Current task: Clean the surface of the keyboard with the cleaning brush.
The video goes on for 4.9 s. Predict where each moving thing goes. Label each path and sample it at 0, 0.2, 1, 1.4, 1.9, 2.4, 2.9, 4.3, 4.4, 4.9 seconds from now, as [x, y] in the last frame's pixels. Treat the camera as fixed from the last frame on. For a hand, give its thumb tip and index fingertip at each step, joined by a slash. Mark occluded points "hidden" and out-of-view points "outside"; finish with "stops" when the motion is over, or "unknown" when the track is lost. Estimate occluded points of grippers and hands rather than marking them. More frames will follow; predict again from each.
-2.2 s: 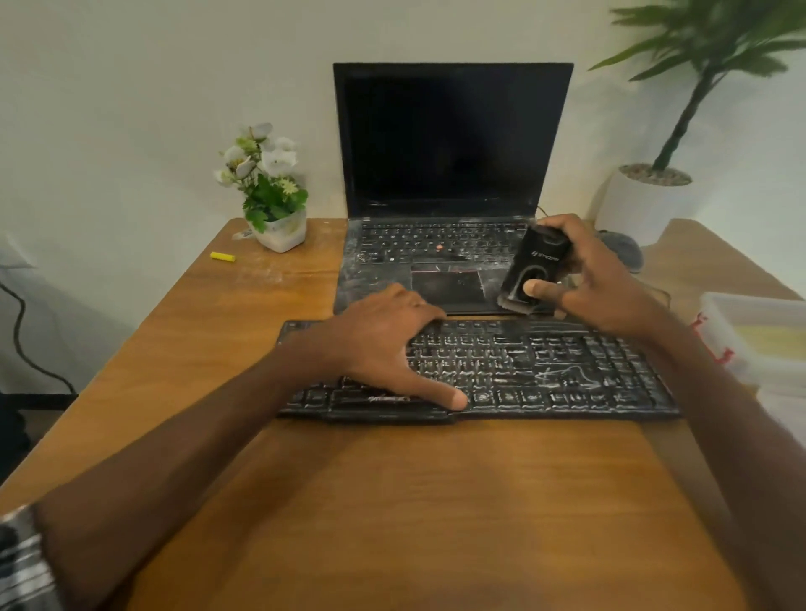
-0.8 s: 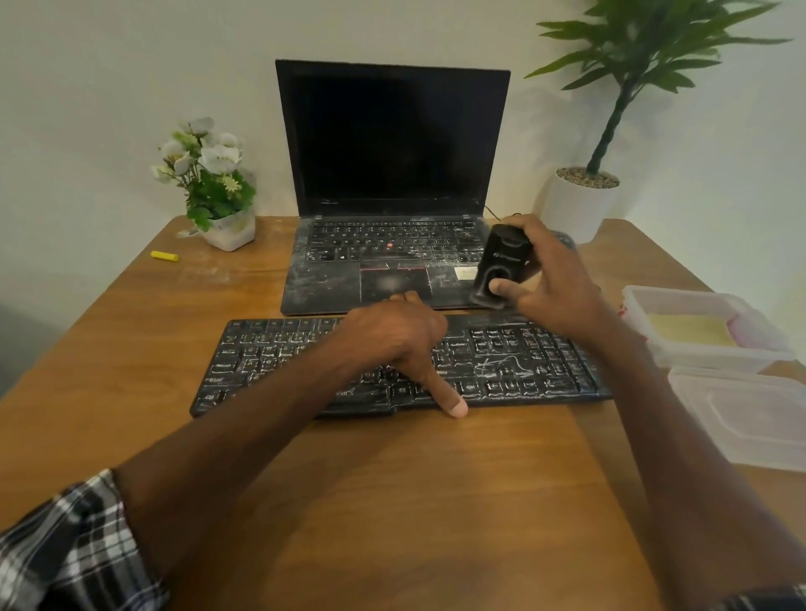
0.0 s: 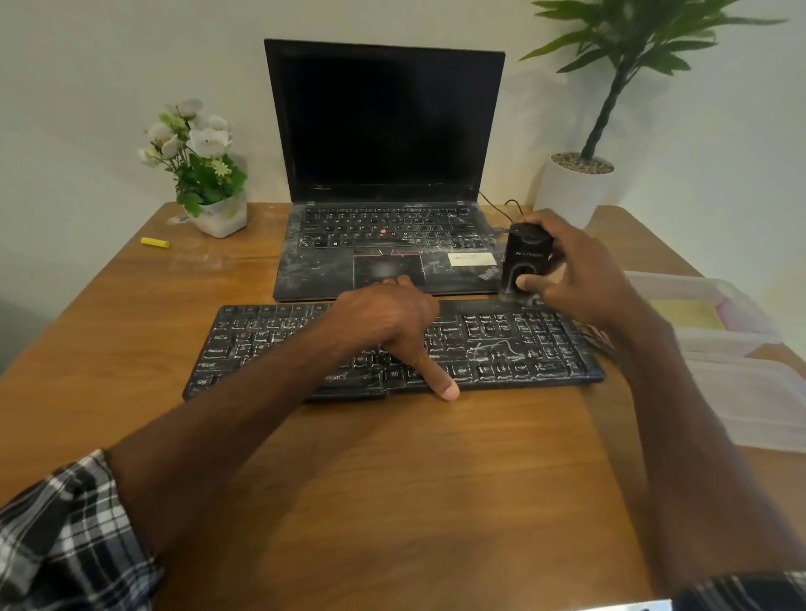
black cleaning brush: [525, 261] [515, 247] [545, 252] [545, 270] [555, 249] [526, 267] [535, 261] [564, 258] [565, 253] [582, 271]
left hand: [450, 399]/[415, 313] [451, 398]/[415, 315] [455, 395]/[417, 311] [488, 399]/[449, 317] [486, 401]/[447, 316] [488, 402]/[450, 310] [488, 402]/[449, 309] [487, 399]/[447, 310] [486, 400]/[448, 309] [486, 399]/[447, 317]
right hand: [518, 286]/[517, 228] [506, 272]/[517, 217] [536, 276]/[544, 225] [539, 292]/[535, 236] [544, 276]/[552, 222] [525, 290]/[525, 239] [526, 284]/[530, 227] [556, 279]/[570, 229] [559, 274]/[574, 223] [573, 290]/[598, 240]

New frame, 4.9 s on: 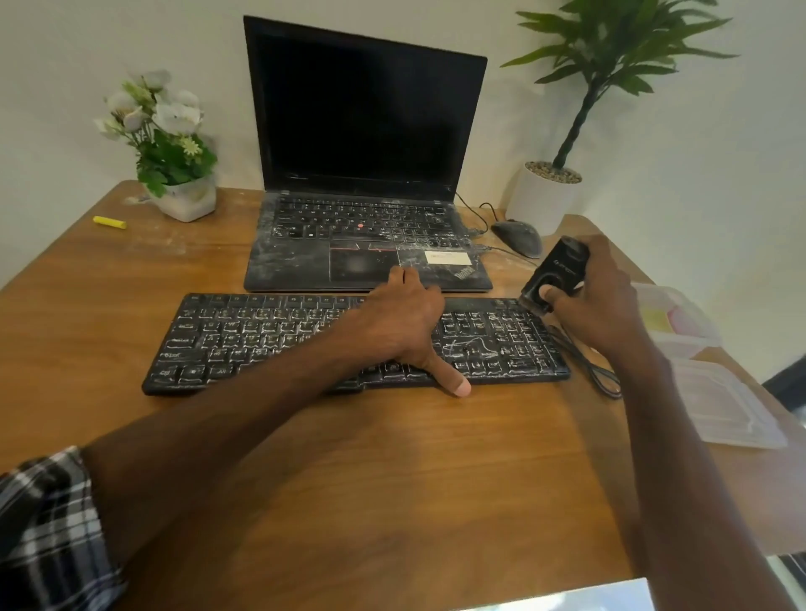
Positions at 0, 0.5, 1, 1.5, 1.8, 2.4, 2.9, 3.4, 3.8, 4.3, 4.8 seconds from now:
black cleaning brush: [554, 275] [555, 281] [532, 283] [534, 283] [511, 280] [545, 280] [503, 283] [513, 277] [500, 277] [502, 272] [491, 268]
left hand: [462, 396]/[424, 315] [463, 394]/[421, 313] [462, 395]/[421, 315] [461, 393]/[422, 310] [462, 393]/[422, 313] [462, 393]/[421, 313] [462, 393]/[422, 316] [462, 392]/[420, 315] [461, 393]/[423, 307] [441, 383]/[421, 284] [367, 402]/[364, 282]
right hand: [545, 293]/[570, 246] [549, 298]/[575, 251] [520, 307]/[536, 258] [528, 309]/[539, 258] [503, 303]/[515, 251] [533, 305]/[543, 255] [494, 309]/[503, 254] [504, 306]/[512, 252] [497, 306]/[493, 251] [497, 296]/[505, 242] [481, 295]/[492, 239]

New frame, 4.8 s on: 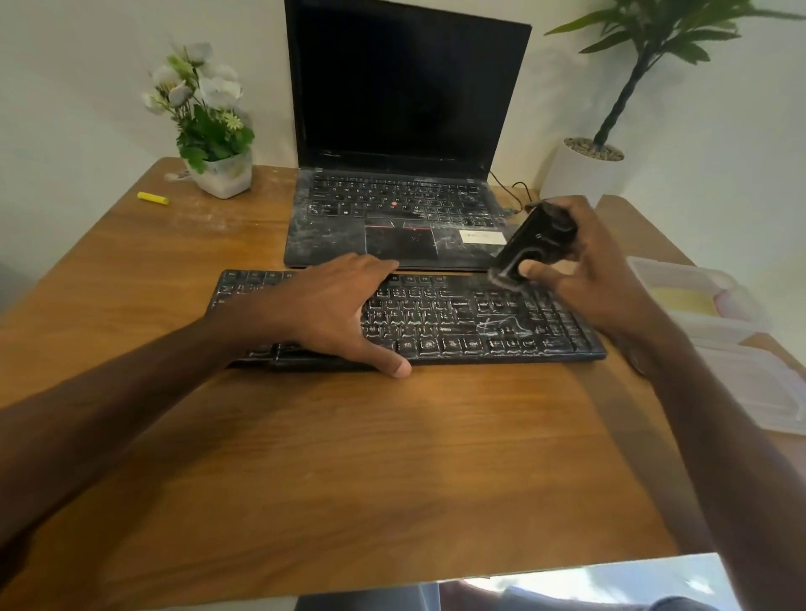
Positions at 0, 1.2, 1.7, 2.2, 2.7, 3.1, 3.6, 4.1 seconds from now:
black cleaning brush: [533, 246] [471, 256] [429, 246] [421, 257] [372, 249] [407, 253] [415, 247] [364, 233]
left hand: [408, 375]/[401, 258] [318, 380]/[337, 259] [315, 376]/[330, 257] [319, 371]/[331, 259] [319, 369]/[329, 257] [320, 370]/[330, 259] [320, 369]/[330, 261] [322, 367]/[325, 256]
right hand: [521, 273]/[535, 216] [462, 284]/[466, 229] [423, 264]/[443, 211] [415, 287]/[415, 231] [364, 270]/[372, 213] [402, 283]/[401, 226] [407, 273]/[412, 215] [362, 254]/[372, 197]

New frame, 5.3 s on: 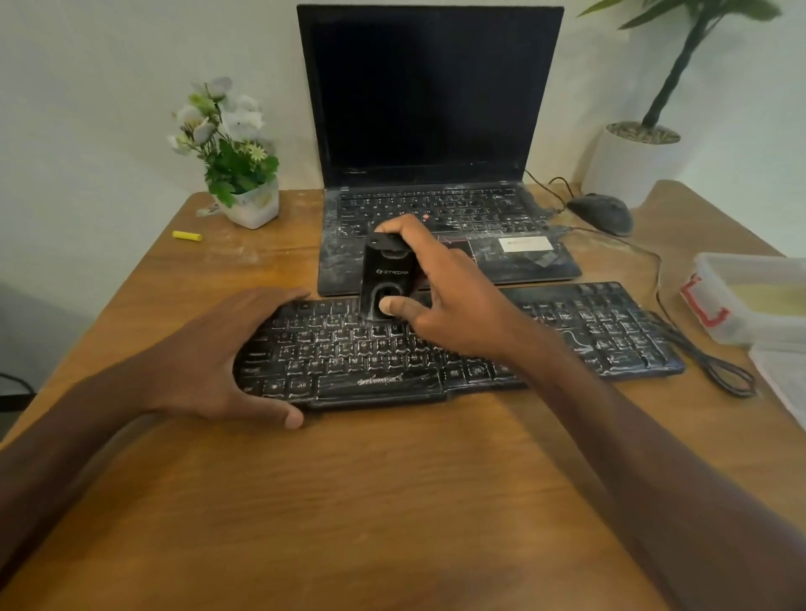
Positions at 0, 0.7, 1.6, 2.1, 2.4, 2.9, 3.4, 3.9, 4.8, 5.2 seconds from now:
black cleaning brush: [388, 277] [357, 280] [323, 276] [346, 270] [303, 279] [331, 272] [271, 287] [282, 275] [246, 288] [268, 293]
left hand: [297, 425]/[313, 286] [297, 406]/[302, 297] [294, 400]/[302, 295] [293, 400]/[304, 299] [293, 397]/[298, 294] [289, 406]/[300, 287] [261, 402]/[276, 300] [258, 402]/[279, 303] [261, 403]/[275, 291] [267, 399]/[273, 300]
right hand: [384, 303]/[377, 240] [353, 312]/[343, 249] [318, 308]/[311, 246] [348, 304]/[332, 240] [301, 313]/[287, 251] [332, 301]/[320, 242] [270, 318]/[255, 251] [285, 308]/[265, 244] [246, 317]/[230, 249] [279, 317]/[231, 265]

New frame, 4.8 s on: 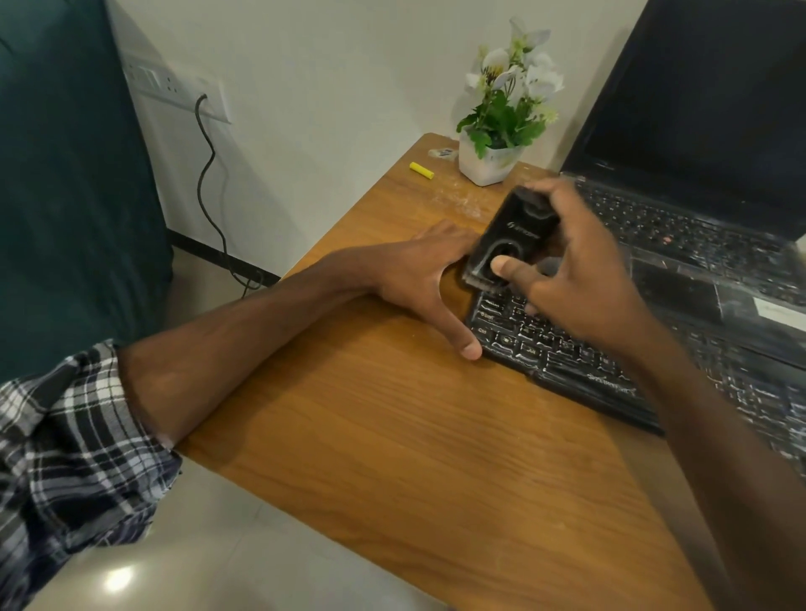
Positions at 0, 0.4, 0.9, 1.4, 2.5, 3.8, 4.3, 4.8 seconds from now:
black cleaning brush: [510, 239] [530, 253] [530, 252] [522, 240] [562, 252] [582, 270] [607, 260] [624, 275]
right hand: [497, 266]/[516, 197] [529, 279]/[509, 213] [518, 284]/[521, 213] [510, 270]/[509, 197] [556, 276]/[543, 209] [572, 299]/[566, 235] [600, 288]/[596, 224] [611, 301]/[616, 239]

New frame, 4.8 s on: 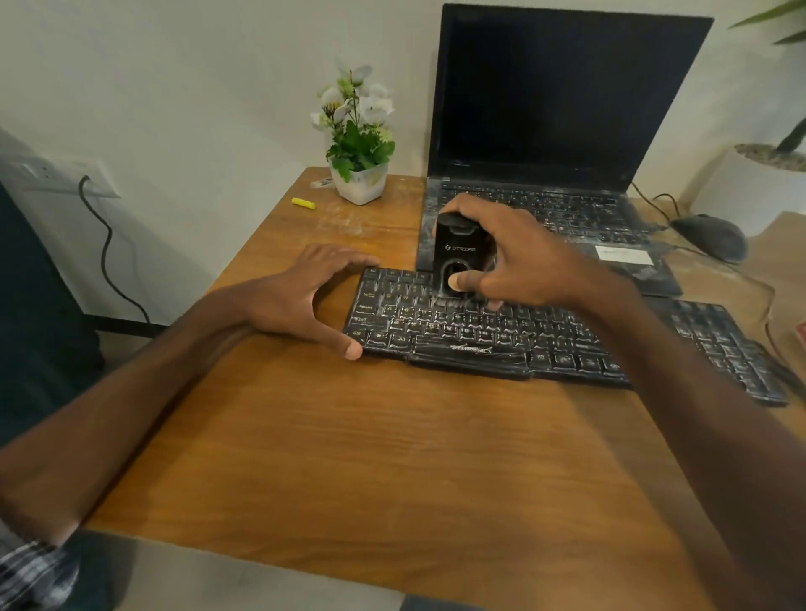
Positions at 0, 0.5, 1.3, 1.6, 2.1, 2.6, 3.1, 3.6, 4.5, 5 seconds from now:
black cleaning brush: [458, 257] [451, 268] [493, 244] [487, 265] [531, 273] [526, 270] [570, 277] [565, 275] [601, 280] [606, 270]
left hand: [358, 349]/[381, 259] [411, 372]/[429, 270] [415, 365]/[438, 266] stops
right hand: [455, 281]/[444, 229] [448, 295]/[432, 245] [492, 271]/[480, 216] [486, 288]/[471, 237] [534, 296]/[510, 251] [527, 297]/[514, 245] [576, 301]/[546, 251] [565, 300]/[552, 248] [603, 305]/[586, 249] [607, 299]/[596, 239]

